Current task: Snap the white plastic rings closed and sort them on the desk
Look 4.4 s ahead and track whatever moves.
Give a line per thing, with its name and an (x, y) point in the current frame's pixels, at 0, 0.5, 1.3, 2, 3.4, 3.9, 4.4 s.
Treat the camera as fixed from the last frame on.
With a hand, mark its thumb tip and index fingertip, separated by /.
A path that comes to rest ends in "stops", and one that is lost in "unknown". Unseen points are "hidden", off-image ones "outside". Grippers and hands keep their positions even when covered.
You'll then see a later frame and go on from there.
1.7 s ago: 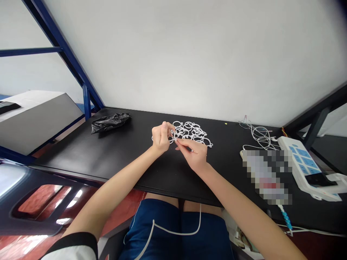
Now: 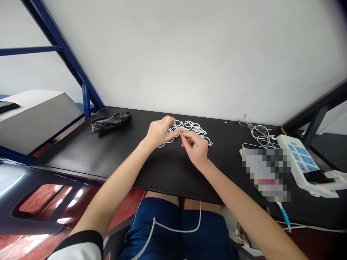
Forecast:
white plastic ring: (173, 129) hidden hidden (145, 132) stops
white plastic ring: hidden (166, 132) (166, 132) (169, 133) (176, 132) (179, 134) (180, 133)
white plastic ring: (160, 144) (160, 144) (160, 144) (162, 145) (179, 148) stops
left hand: (179, 127)/(173, 123) (151, 128)/(149, 128) (158, 128)/(162, 125) (164, 134)/(167, 132) (174, 127)/(177, 129) (179, 131)/(181, 132) (179, 131)/(181, 131)
right hand: (184, 136)/(180, 136) (182, 138)/(176, 138) (180, 140)/(175, 139) (178, 141)/(174, 141) (180, 139)/(179, 138) (187, 135)/(181, 136) (183, 133)/(182, 135)

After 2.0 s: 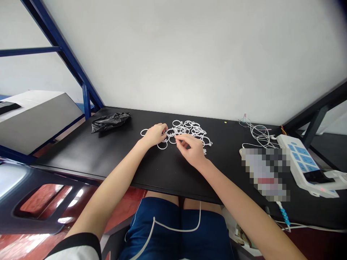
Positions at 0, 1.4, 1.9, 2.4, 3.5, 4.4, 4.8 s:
white plastic ring: (169, 133) (176, 132) (179, 134) stops
white plastic ring: (162, 144) (178, 148) stops
left hand: (164, 134)/(167, 132) (173, 127)/(176, 129) (179, 131)/(180, 132) (179, 131)/(181, 131) (183, 135)/(184, 128) (182, 134)/(188, 130) (181, 134)/(187, 130)
right hand: (178, 141)/(174, 141) (180, 139)/(178, 138) (187, 135)/(181, 136) (183, 133)/(182, 134) (185, 132)/(183, 132) (184, 133)/(184, 132) (183, 134)/(182, 133)

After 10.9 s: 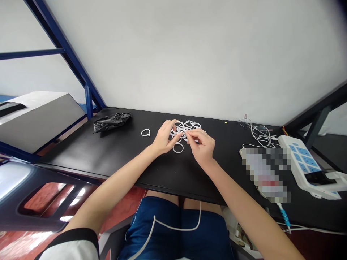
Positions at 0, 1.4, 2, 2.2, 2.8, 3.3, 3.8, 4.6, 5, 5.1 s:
white plastic ring: (178, 127) (164, 123) (151, 125) stops
white plastic ring: (178, 148) (178, 148) (178, 148) (178, 148) (179, 148) (185, 138) (186, 134) (183, 136) stops
left hand: (182, 134)/(181, 123) (166, 130)/(164, 123) (153, 128)/(148, 128) (152, 129)/(147, 128) (156, 122)/(156, 118) (180, 133)/(186, 131) (185, 134)/(183, 130) (186, 136)/(183, 135) (188, 138)/(187, 136) (188, 137)/(188, 136)
right hand: (187, 135)/(185, 135) (190, 134)/(186, 132) (183, 140)/(180, 142) (176, 146)/(178, 146) (178, 151)/(177, 153) (186, 133)/(186, 132) (190, 130)/(191, 130) (183, 134)/(183, 131) (184, 134)/(186, 133) (185, 133)/(188, 133)

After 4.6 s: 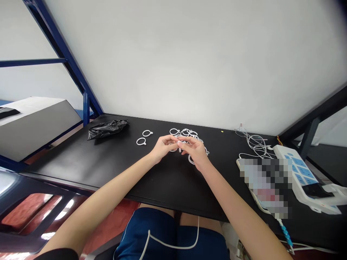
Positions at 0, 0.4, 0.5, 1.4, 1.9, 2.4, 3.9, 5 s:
white plastic ring: (178, 145) (179, 146) (179, 145) (178, 148) (179, 151) (177, 151) (174, 151) (173, 151)
left hand: (181, 145)/(179, 144) (183, 147)/(183, 145) (184, 146)/(184, 145) (183, 149)/(185, 140) (183, 151)/(181, 149) (183, 156)/(185, 146) (173, 155)/(180, 145) (177, 150)/(178, 146)
right hand: (178, 143)/(178, 140) (180, 143)/(182, 142) (180, 142)/(183, 141) (183, 144)/(183, 144) (181, 146)/(181, 147) (181, 147)/(182, 148) (179, 154)/(177, 151) (178, 153)/(176, 146)

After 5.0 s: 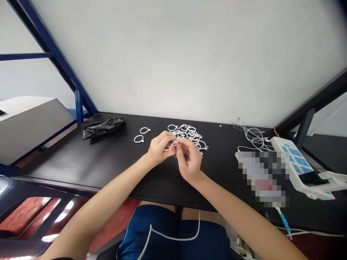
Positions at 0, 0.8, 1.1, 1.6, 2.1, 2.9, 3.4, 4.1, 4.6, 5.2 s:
left hand: (176, 145)/(177, 142) (171, 145)/(176, 146) (173, 149)/(177, 145) (180, 152)/(175, 138) (179, 149)/(174, 142) (177, 144)/(174, 141) stops

